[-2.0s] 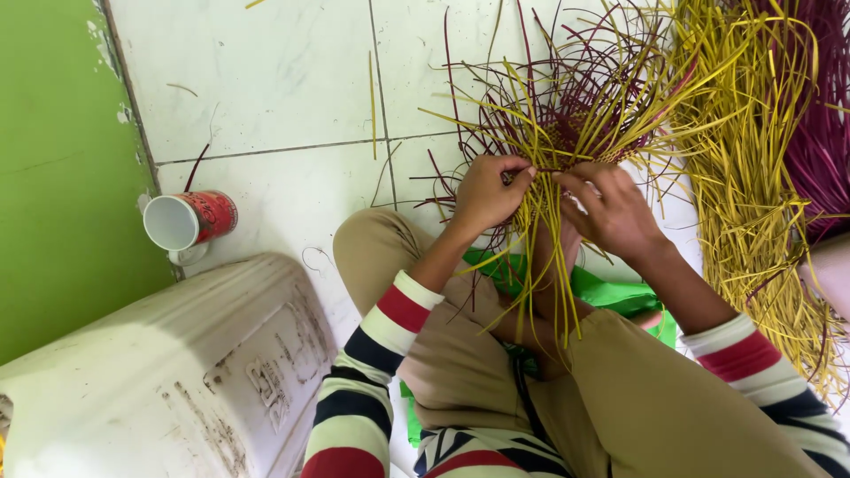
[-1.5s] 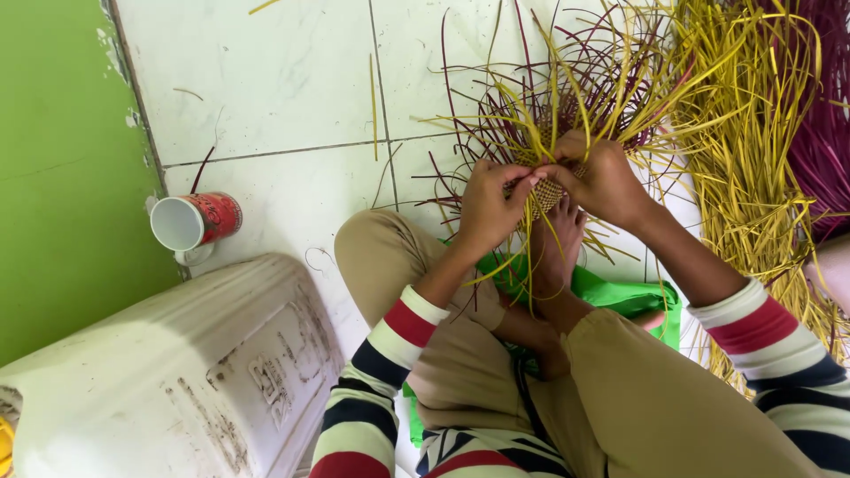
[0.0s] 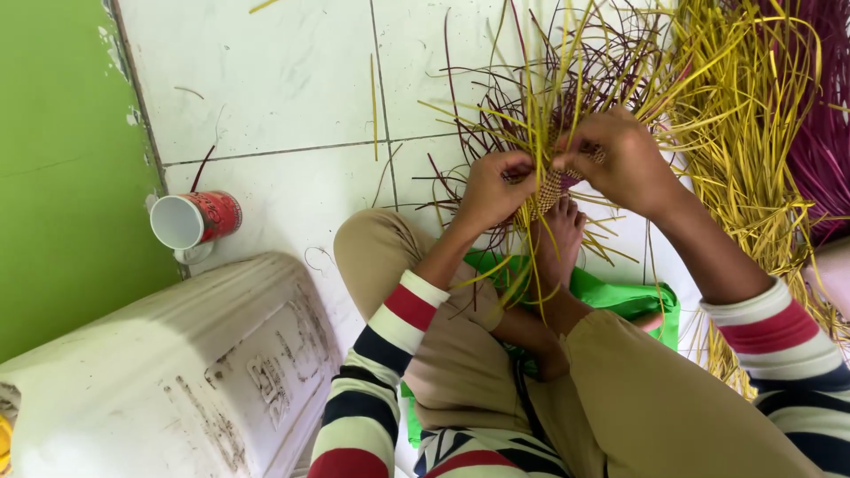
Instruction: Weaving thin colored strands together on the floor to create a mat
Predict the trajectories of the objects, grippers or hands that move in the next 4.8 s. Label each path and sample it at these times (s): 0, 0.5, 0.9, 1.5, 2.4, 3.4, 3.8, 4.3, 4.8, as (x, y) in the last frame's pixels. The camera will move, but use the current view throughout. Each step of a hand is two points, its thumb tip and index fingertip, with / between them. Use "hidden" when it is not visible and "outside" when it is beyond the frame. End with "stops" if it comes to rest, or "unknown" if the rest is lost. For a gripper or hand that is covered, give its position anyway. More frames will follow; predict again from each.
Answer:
right hand: (553, 166)/(566, 156) (551, 173)/(564, 168) (564, 186)/(562, 184) (560, 172)/(569, 163) (561, 181)/(563, 182) (581, 192)/(573, 192) (583, 149)/(586, 149) (589, 158)/(590, 159) (563, 180)/(564, 178)

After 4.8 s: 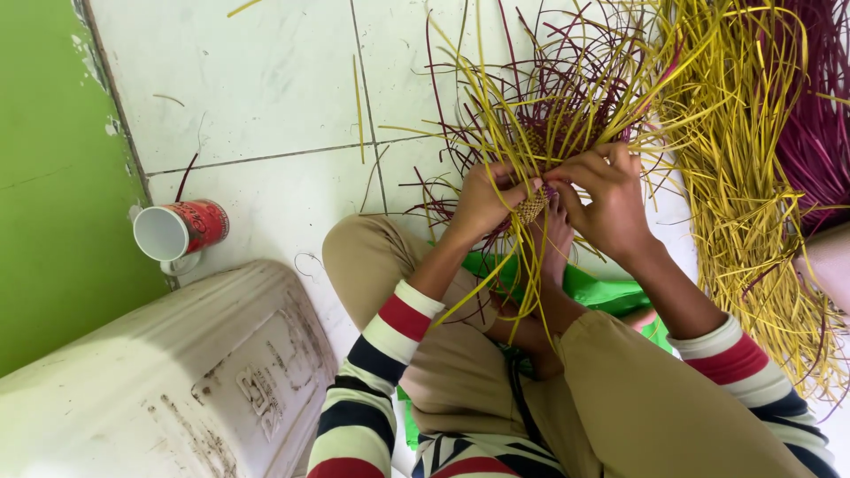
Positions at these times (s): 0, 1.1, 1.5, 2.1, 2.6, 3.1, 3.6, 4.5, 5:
partly woven yellow and maroon mat: (550, 138) (551, 138) (552, 139) (551, 142) (587, 90) (584, 105) (584, 126) (579, 142) (558, 144)
left hand: (545, 176)/(539, 164) (553, 177)/(551, 163) (549, 173)/(542, 172) (558, 166)/(541, 175) (577, 105)/(553, 105) (549, 134)/(543, 160) (551, 159)/(557, 143) (565, 228)/(566, 220) (511, 209)/(511, 199)
right hand: (550, 181)/(551, 179) (551, 168)/(553, 161) (535, 199)/(534, 198) (581, 164)/(572, 180) (531, 185)/(577, 177) (613, 181)/(624, 179) (648, 161)/(605, 178) (637, 225)/(646, 223) (568, 281)/(574, 273)

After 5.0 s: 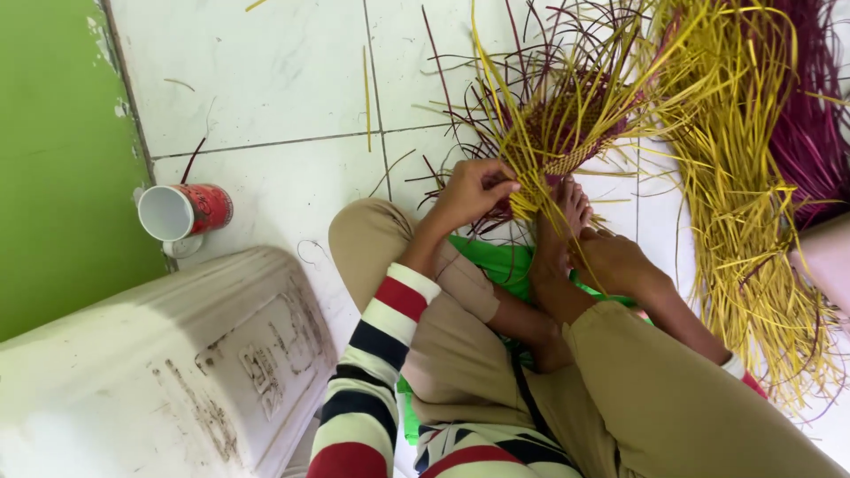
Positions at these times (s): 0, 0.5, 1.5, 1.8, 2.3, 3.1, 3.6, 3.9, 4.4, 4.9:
partly woven yellow and maroon mat: (563, 130) (565, 127) (574, 126) (579, 123) (572, 141) (571, 138) (563, 140) (560, 136) (564, 130) (566, 132)
left hand: (518, 190)/(518, 181) (558, 166)/(558, 159) (569, 178)/(566, 159) (568, 160)/(559, 145) (563, 176)/(535, 191) (546, 173)/(545, 179) (523, 190)/(514, 184) (531, 178)/(531, 172) (540, 183)/(540, 177) (553, 184)/(546, 177)
right hand: (571, 267)/(576, 261) (626, 241)/(627, 220) (547, 177)/(550, 170) (514, 193)/(507, 187) (524, 215)/(541, 245) (531, 210)/(541, 225) (526, 203)/(538, 228) (568, 182)/(562, 208) (548, 167)/(547, 160) (557, 171)/(554, 163)

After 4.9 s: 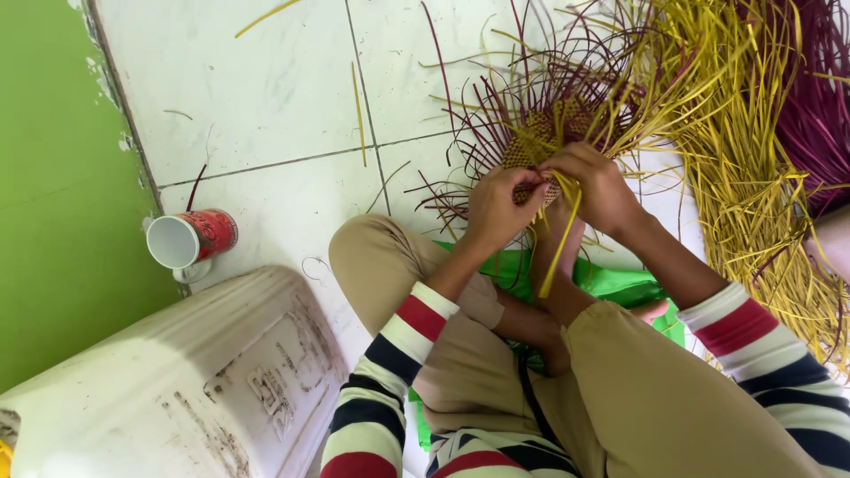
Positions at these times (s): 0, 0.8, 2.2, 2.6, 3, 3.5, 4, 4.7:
left hand: (547, 188)/(539, 181) (546, 179)/(545, 174) (551, 176)/(550, 170) (542, 177)/(544, 170) (546, 176)/(547, 172) (557, 178)/(550, 177) (558, 170)/(556, 169) (555, 169)/(559, 165)
right hand: (548, 177)/(545, 168) (560, 196)/(550, 186) (558, 166)/(570, 165) (555, 172)/(558, 165) (554, 170)/(562, 167) (566, 160)/(565, 162) (569, 185)/(578, 186) (563, 161)/(569, 157)

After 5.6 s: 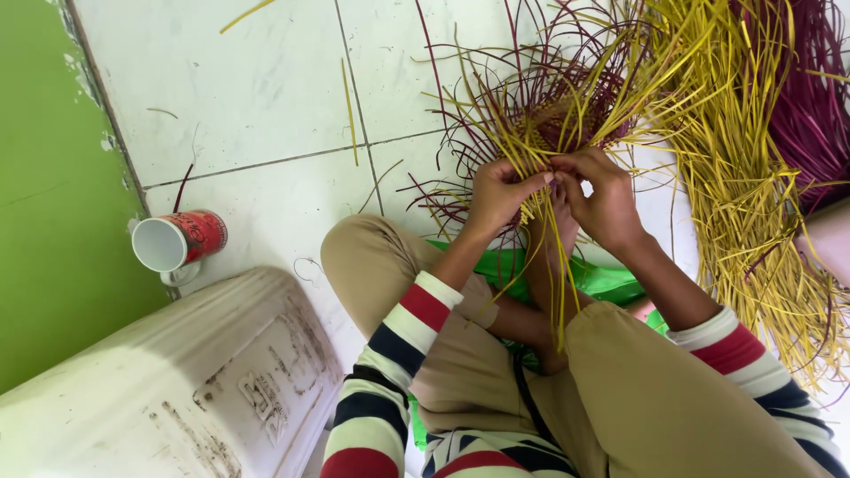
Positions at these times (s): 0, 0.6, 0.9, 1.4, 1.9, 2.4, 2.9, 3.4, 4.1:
partly woven yellow and maroon mat: (558, 127) (556, 126) (556, 127) (564, 130) (562, 147) (561, 153) (553, 152) (546, 150) (545, 145)
left hand: (553, 176)/(543, 165) (549, 171)/(542, 160) (553, 165)/(549, 168) (558, 154)/(539, 185) (544, 178)/(517, 182) (532, 199)/(531, 201) (512, 206)/(505, 201) (513, 197)/(515, 191) (523, 186)/(525, 183)
right hand: (559, 173)/(551, 161) (562, 170)/(557, 155) (554, 184)/(552, 177) (583, 171)/(589, 205) (516, 215)/(534, 239) (518, 221)/(529, 230) (512, 213)/(530, 236) (547, 209)/(544, 198) (536, 210)/(530, 205)

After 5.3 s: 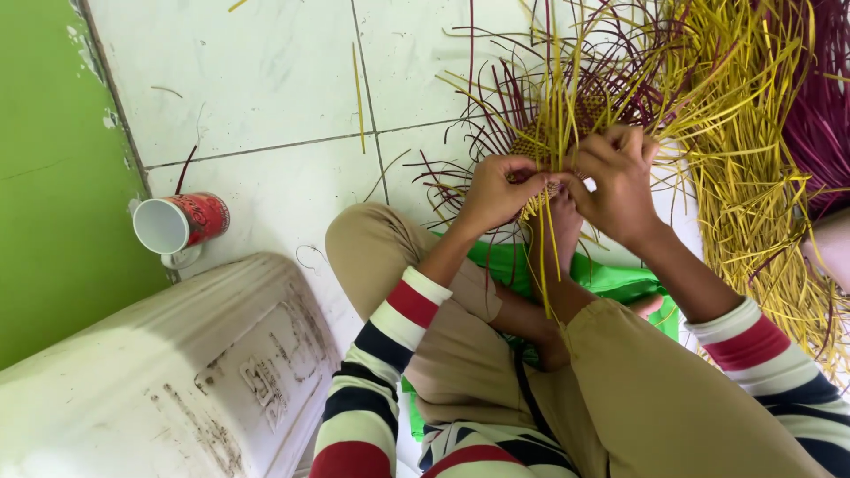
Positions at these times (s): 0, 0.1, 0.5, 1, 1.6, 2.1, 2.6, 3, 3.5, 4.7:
left hand: (551, 178)/(546, 178) (544, 175)/(545, 180) (560, 175)/(542, 184) (550, 178)/(552, 177) (559, 178)/(557, 173) (567, 179)/(566, 169) (563, 181)/(567, 176) (558, 173)/(561, 176) (565, 179)/(559, 173) (560, 170)/(556, 169)
right hand: (552, 172)/(569, 169) (565, 188)/(568, 193) (554, 159)/(576, 159) (561, 177)/(568, 169) (575, 196)/(569, 198) (571, 168)/(579, 163) (570, 170)/(576, 166) (588, 189)/(577, 186) (583, 170)/(586, 176) (789, 134)/(627, 180)

